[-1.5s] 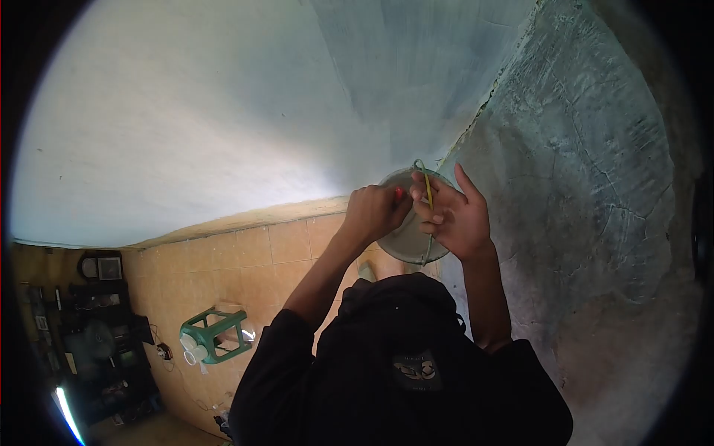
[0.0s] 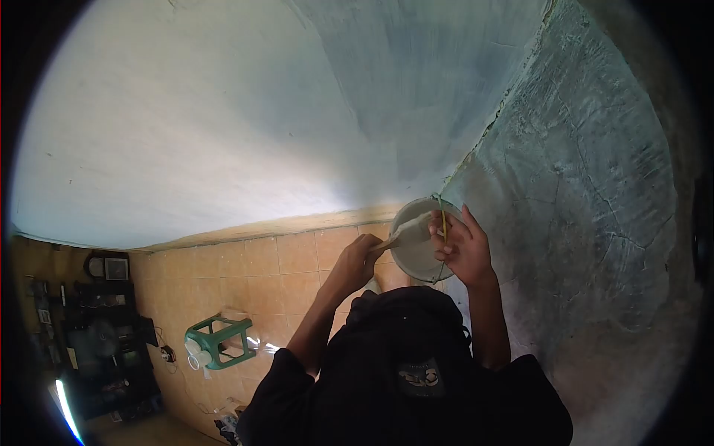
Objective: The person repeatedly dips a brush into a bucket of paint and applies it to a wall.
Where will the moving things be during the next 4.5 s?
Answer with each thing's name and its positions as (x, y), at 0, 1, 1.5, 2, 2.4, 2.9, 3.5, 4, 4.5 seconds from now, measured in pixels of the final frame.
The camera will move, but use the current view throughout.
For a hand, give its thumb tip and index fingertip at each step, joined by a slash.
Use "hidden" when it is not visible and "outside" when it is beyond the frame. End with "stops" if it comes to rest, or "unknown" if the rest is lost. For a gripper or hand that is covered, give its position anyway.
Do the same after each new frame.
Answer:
wide paintbrush with red-tipped handle: (404, 234) (385, 192) (385, 197) (384, 182) (375, 155) (386, 206) (384, 162) (395, 187) (378, 196)
small paint bucket with wire handle: (426, 241) (429, 234) (437, 253) (437, 252) (432, 254) (435, 256) (435, 253) (436, 259) (435, 262)
left hand: (379, 249)/(379, 245) (380, 215)/(380, 211) (385, 212)/(385, 219) (386, 198)/(389, 200) (379, 186)/(384, 186) (388, 222)/(388, 231) (388, 187)/(394, 194) (393, 202)/(394, 207) (379, 211)/(380, 219)
right hand: (466, 207)/(435, 215) (460, 213)/(434, 221) (468, 232)/(443, 239) (465, 231)/(442, 240) (461, 232)/(439, 241) (463, 240)/(442, 248) (464, 238)/(442, 246) (462, 245)/(443, 252) (459, 245)/(441, 252)

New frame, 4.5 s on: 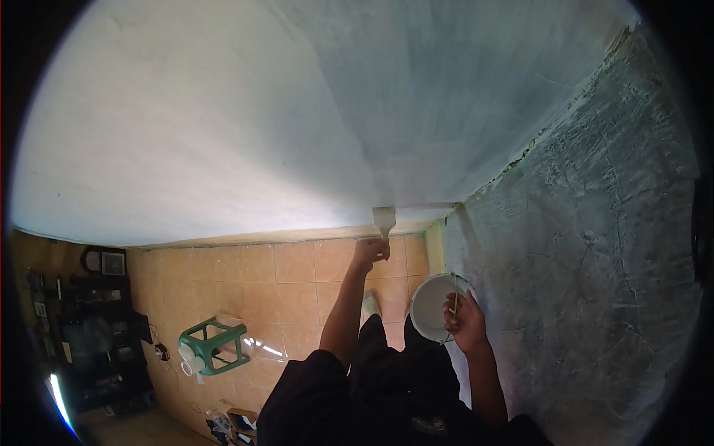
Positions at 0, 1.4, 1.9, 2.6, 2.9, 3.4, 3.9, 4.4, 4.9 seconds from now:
wide paintbrush with red-tipped handle: (385, 223) (399, 218) (420, 147) (386, 229) (379, 216) (362, 201) (407, 303) (392, 297) (397, 291)
small paint bucket with wire handle: (443, 308) (447, 312) (446, 317) (459, 320) (452, 322) (441, 320) (445, 322) (424, 332) (416, 351)
left hand: (386, 240)/(386, 248) (399, 230)/(400, 238) (438, 219)/(433, 207) (385, 251)/(385, 254) (376, 228)/(378, 234) (363, 260)/(361, 243) (389, 306)/(382, 290) (392, 293)/(386, 288) (405, 294)/(393, 290)
right hand: (470, 291)/(450, 297) (473, 298)/(454, 303) (474, 299)/(454, 306) (484, 303)/(465, 309) (478, 303)/(458, 308) (466, 300)/(444, 307) (478, 298)/(443, 303) (474, 289)/(419, 297) (493, 282)/(414, 299)

